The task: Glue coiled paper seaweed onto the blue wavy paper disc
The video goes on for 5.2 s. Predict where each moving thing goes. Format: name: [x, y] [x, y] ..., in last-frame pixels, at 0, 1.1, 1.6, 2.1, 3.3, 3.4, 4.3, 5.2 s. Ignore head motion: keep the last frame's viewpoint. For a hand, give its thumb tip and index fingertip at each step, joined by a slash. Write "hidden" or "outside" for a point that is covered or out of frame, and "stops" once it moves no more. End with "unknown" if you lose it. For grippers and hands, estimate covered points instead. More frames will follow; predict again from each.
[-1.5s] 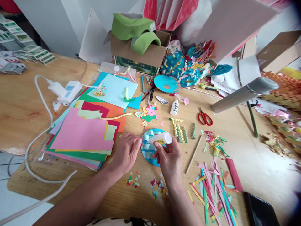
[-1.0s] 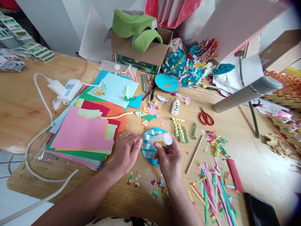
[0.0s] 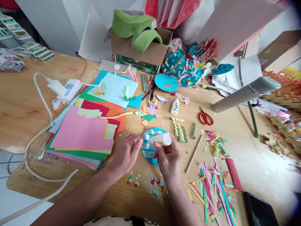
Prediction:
white glue bottle with yellow label and tethered cap: [162, 139] [164, 139] [165, 139] [170, 137] [199, 128] [197, 127] [195, 130] [191, 132]
left hand: [140, 139]/[144, 148] [141, 139]/[144, 148] [141, 139]/[144, 148] [140, 139]/[144, 147] [141, 139]/[146, 146] [141, 139]/[145, 146] [142, 139]/[147, 140] [140, 139]/[144, 137]
right hand: [154, 142]/[158, 139] [157, 141]/[160, 139] [158, 141]/[161, 139] [174, 137]/[172, 140] [204, 125]/[200, 131] [202, 125]/[198, 129] [203, 125]/[194, 129] [197, 128]/[193, 132]

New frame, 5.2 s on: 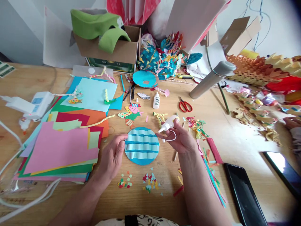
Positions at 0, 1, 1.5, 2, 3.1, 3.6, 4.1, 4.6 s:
white glue bottle with yellow label and tethered cap: [170, 123] [170, 124] [170, 123] [169, 123] [162, 125] [161, 126] stops
right hand: [174, 118]/[172, 122] [173, 120]/[171, 124] [175, 122]/[176, 126] [170, 123]/[172, 125] [157, 128]/[161, 125] [154, 130]/[159, 124] stops

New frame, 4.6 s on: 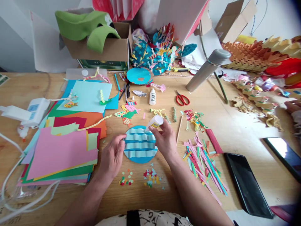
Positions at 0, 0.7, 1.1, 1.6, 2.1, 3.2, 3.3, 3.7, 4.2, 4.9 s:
white glue bottle with yellow label and tethered cap: [155, 122] [155, 123] [155, 123] [155, 123] [155, 123] [155, 123] [156, 123] [155, 123] [159, 122] [164, 116]
right hand: [150, 127]/[153, 121] [149, 127]/[151, 122] [149, 127]/[152, 122] [150, 127]/[153, 123] [150, 127]/[152, 122] [149, 127]/[152, 122] [150, 127]/[153, 121] [149, 127]/[152, 123] [155, 122]/[158, 121] [165, 112]/[169, 119]

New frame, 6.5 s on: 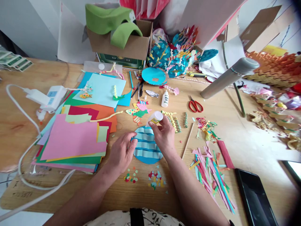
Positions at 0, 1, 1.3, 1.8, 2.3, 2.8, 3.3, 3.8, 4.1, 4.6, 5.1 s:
white glue bottle with yellow label and tethered cap: [156, 118] [156, 119] [156, 119] [157, 119] [157, 119] [161, 117] [159, 117] [164, 117] [162, 117] [164, 117] [166, 118]
right hand: [150, 121]/[153, 119] [150, 122]/[153, 120] [150, 122]/[153, 120] [151, 122]/[153, 120] [151, 122]/[154, 120] [155, 119]/[158, 117] [154, 120]/[156, 118] [162, 116]/[163, 118] [159, 116]/[161, 120] [161, 116]/[163, 119] [174, 110]/[170, 120]

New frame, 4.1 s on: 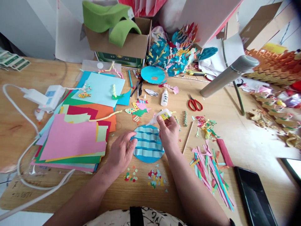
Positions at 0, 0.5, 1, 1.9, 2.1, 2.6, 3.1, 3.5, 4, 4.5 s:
white glue bottle with yellow label and tethered cap: [162, 116] [163, 116] [166, 117] [159, 165] [158, 170] [150, 172] [141, 151] [144, 154] [145, 159] [144, 163]
left hand: [135, 139]/[137, 135] [134, 139]/[137, 135] [134, 139]/[137, 136] [134, 154]/[130, 130] [142, 180]/[140, 145] [149, 181]/[147, 142] [142, 159]/[131, 127] [148, 162]/[138, 130] [143, 157]/[139, 133] [144, 161]/[143, 145]
right hand: [158, 115]/[160, 119] [160, 114]/[163, 118] [173, 109]/[169, 119] [168, 155]/[153, 168] [167, 158]/[151, 176] [157, 158]/[143, 174] [191, 197]/[198, 177] [187, 186]/[182, 185] [177, 177]/[168, 170] [178, 176]/[168, 175]

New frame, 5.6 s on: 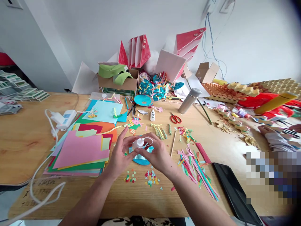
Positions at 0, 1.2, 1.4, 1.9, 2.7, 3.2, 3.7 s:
white glue bottle with yellow label and tethered cap: [139, 144] [171, 106] [168, 110] stops
left hand: [139, 149]/[127, 127] [122, 137]/[125, 130] [120, 137]/[124, 130] [121, 138]/[122, 127] [121, 142]/[127, 130] [108, 142]/[108, 126] [117, 138]/[100, 127]
right hand: [137, 149]/[137, 145] [171, 102]/[172, 105] [167, 108]/[168, 110] [166, 110]/[168, 111] [166, 109]/[166, 109] [144, 116]/[145, 118] [174, 109]/[174, 110]

